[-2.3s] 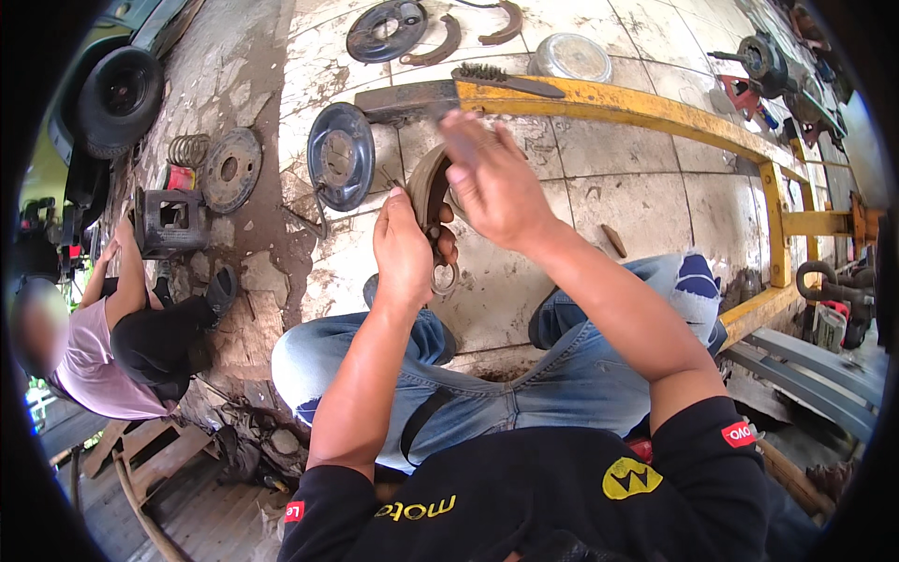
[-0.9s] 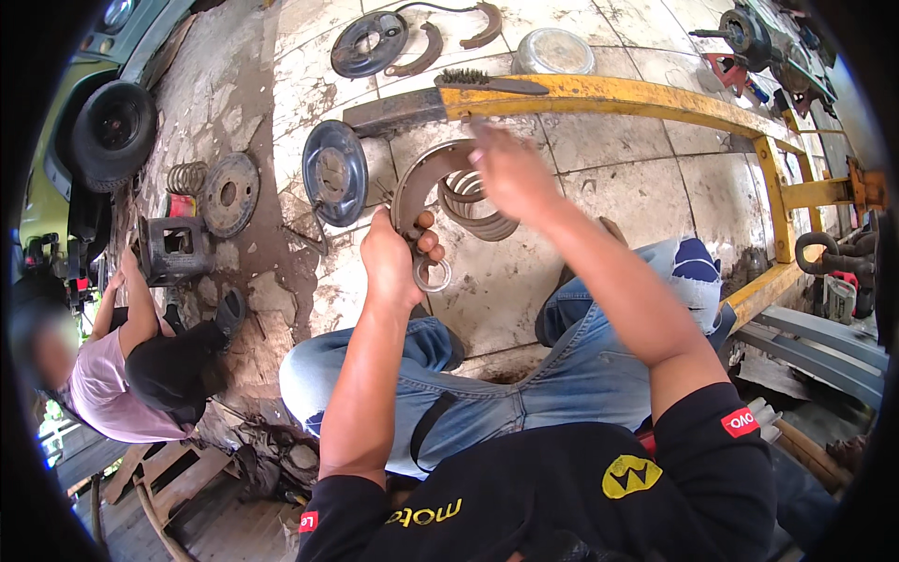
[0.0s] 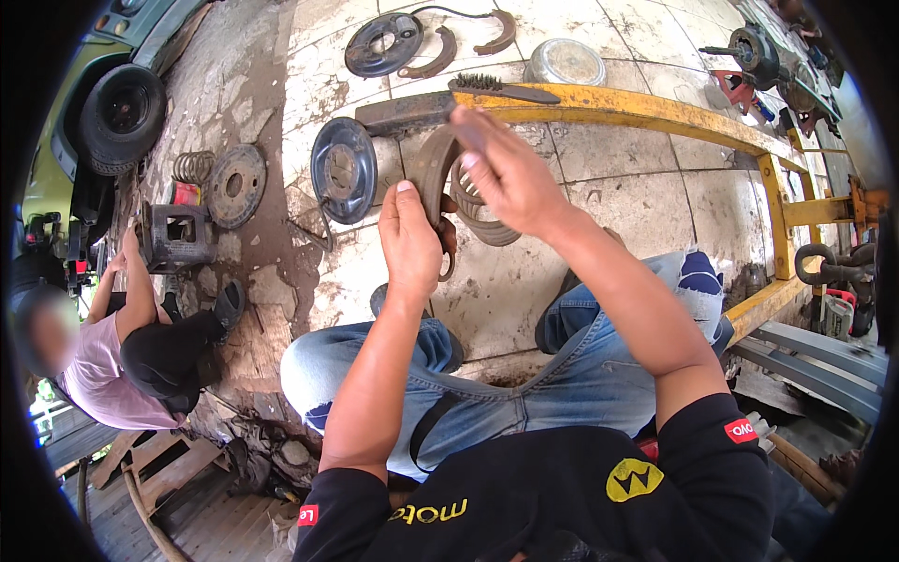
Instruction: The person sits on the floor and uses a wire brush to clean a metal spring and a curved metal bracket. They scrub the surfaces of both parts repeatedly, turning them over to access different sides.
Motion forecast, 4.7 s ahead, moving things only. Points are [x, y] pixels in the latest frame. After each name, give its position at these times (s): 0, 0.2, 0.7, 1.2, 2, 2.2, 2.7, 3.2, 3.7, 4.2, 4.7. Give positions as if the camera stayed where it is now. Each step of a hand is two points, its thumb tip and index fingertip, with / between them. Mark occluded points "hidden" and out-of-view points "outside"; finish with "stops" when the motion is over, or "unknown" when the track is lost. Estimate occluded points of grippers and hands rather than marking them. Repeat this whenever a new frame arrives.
small piece of sandpaper: [469, 136] [467, 143] [447, 172] [484, 132] [519, 136] [489, 141] [515, 134] [514, 143] [494, 128] [526, 144] [490, 133]
left hand: [403, 182]/[435, 188] [405, 183]/[440, 185] [402, 190]/[442, 197] [388, 198]/[428, 196] [403, 212]/[429, 202] stops
right hand: [471, 154]/[464, 114] [474, 172]/[456, 127] [462, 181]/[437, 134] [504, 170]/[481, 111] [520, 170]/[509, 128] [515, 172]/[498, 132] [530, 166]/[515, 125] [529, 172]/[513, 130] [523, 168]/[506, 122] [535, 170]/[521, 129] [528, 165]/[503, 123]

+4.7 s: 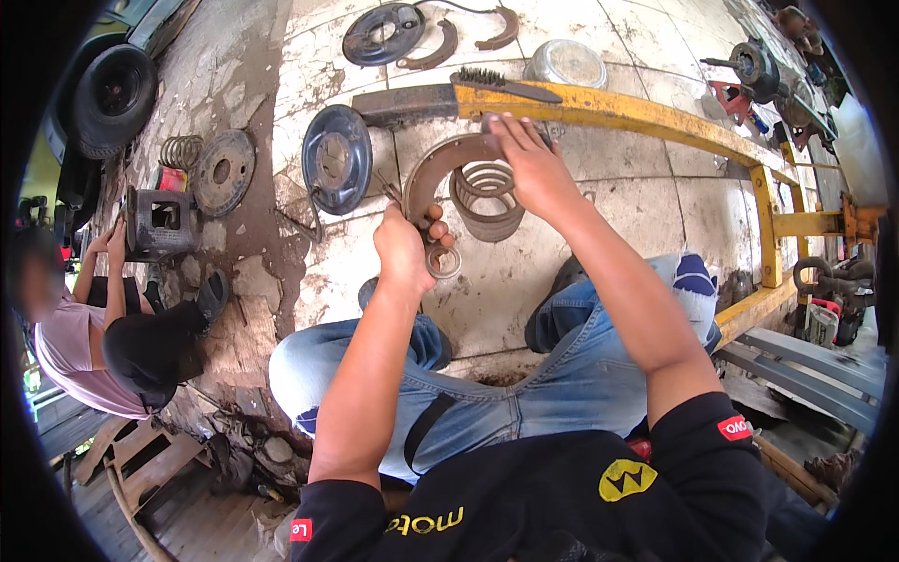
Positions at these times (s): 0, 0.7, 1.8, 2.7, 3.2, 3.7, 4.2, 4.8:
curved rusty brake shoe with lever: [442, 155] [444, 155] [445, 154] [426, 144] [460, 150] [457, 159] [454, 157] [466, 157]
small piece of sandpaper: [493, 129] [506, 130] [525, 133] [532, 118] [535, 110] [497, 125] [508, 125] [528, 120]
left hand: [397, 204]/[428, 200] [404, 209]/[431, 202] [397, 205]/[427, 199] [380, 198]/[415, 192] [422, 202]/[444, 194] [410, 206]/[449, 212] [410, 194]/[448, 210] [418, 195]/[447, 208]
right hand: [529, 163]/[507, 120] [531, 161]/[514, 125] [537, 156]/[517, 117] [547, 158]/[541, 108] [547, 153]/[540, 99] [524, 157]/[503, 125] [534, 153]/[513, 120] [542, 148]/[535, 112]

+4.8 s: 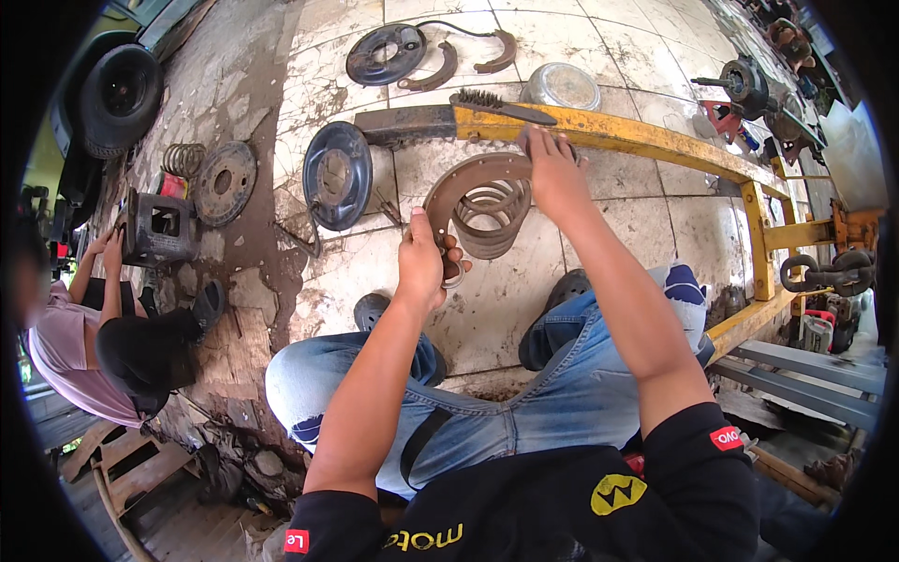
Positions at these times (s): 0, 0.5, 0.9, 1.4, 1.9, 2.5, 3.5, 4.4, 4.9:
small piece of sandpaper: [525, 139] [519, 145] [523, 143] [510, 142] [500, 148] [514, 143] [525, 144] [521, 152] [535, 148]
right hand: [538, 166]/[532, 132] [530, 171]/[524, 133] [532, 167]/[526, 134] [527, 168]/[515, 130] [520, 169]/[506, 128] [524, 162]/[508, 125] [529, 159]/[520, 125] [542, 179]/[531, 136] [545, 173]/[536, 132]

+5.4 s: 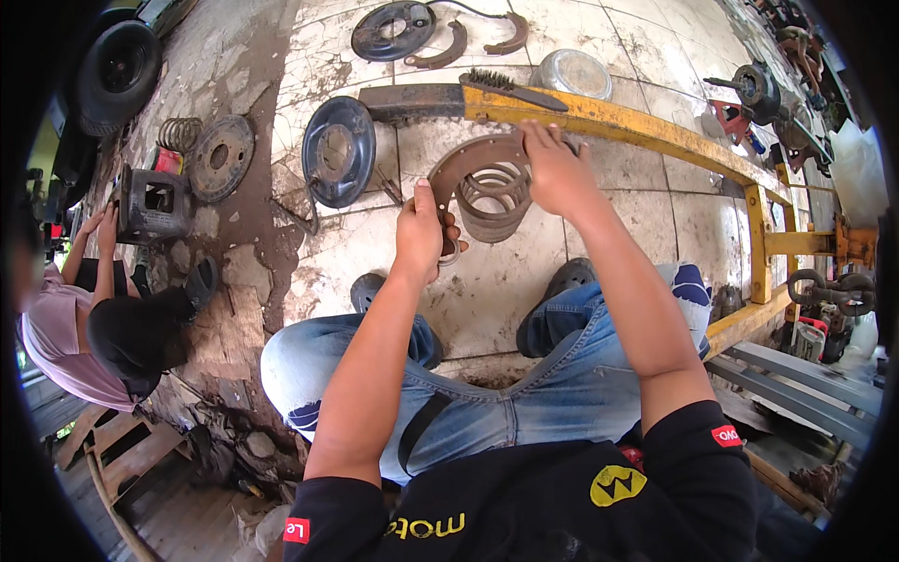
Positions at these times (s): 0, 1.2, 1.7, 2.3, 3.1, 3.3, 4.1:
small piece of sandpaper: [521, 138] [503, 130] [478, 137] [474, 129] [480, 122] [493, 144] [536, 145]
right hand: [542, 166]/[536, 121] [522, 150]/[505, 107] [510, 161]/[482, 115] [506, 155]/[478, 112] [504, 147]/[488, 109] [518, 161]/[500, 118] [550, 173]/[545, 128]

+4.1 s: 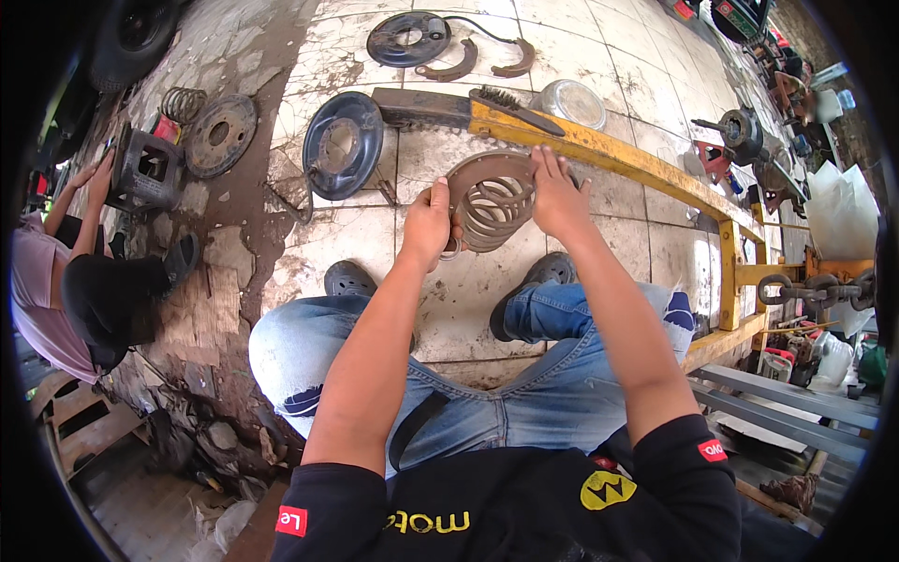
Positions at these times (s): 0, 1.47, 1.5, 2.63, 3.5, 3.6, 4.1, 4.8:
curved rusty brake shoe with lever: [490, 164] [467, 185] [468, 182] [520, 173] [462, 182] [524, 175] [463, 183] [478, 177]
small piece of sandpaper: [535, 162] [464, 148] [470, 146] [447, 169] [460, 148] [447, 174] [467, 148] [501, 141]
left hand: [443, 178]/[454, 199] [465, 223]/[447, 189] stops
right hand: [544, 188]/[545, 148] [467, 164]/[469, 143] [469, 158]/[472, 142] [458, 182]/[450, 160] [468, 163]/[459, 145] [456, 185]/[449, 163] [472, 157]/[471, 145] [498, 149]/[499, 137]

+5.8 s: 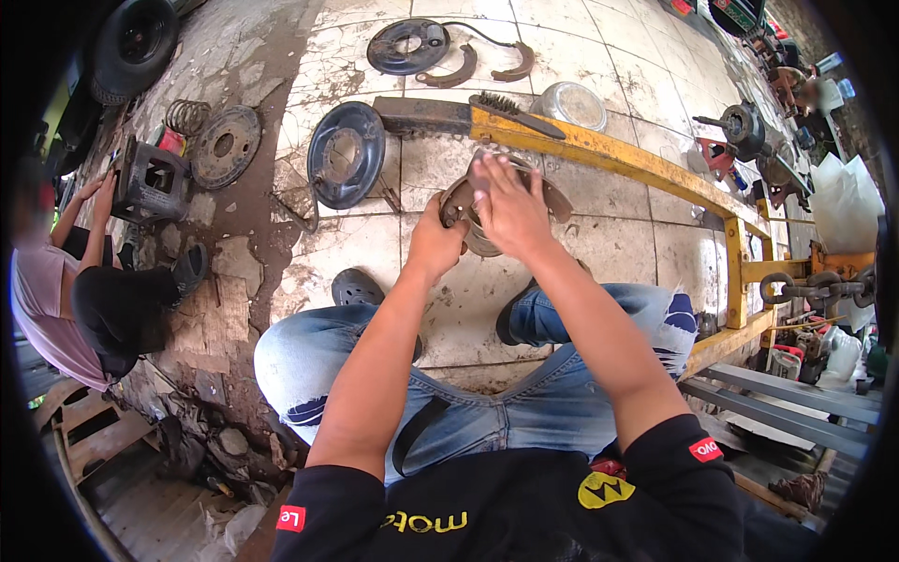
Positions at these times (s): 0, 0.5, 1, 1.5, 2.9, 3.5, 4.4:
curved rusty brake shoe with lever: [469, 184] [467, 188] [534, 172] [469, 194] [502, 179] [496, 182] [476, 193]
small piece of sandpaper: [478, 174] [479, 155] [463, 158] [479, 159] [536, 162] hidden hidden
right hand: [491, 181]/[489, 160] [482, 169]/[486, 153] [469, 172]/[470, 152] [482, 172]/[483, 155] [537, 163]/[544, 155] [522, 146]/[524, 159] [473, 153]/[477, 158]

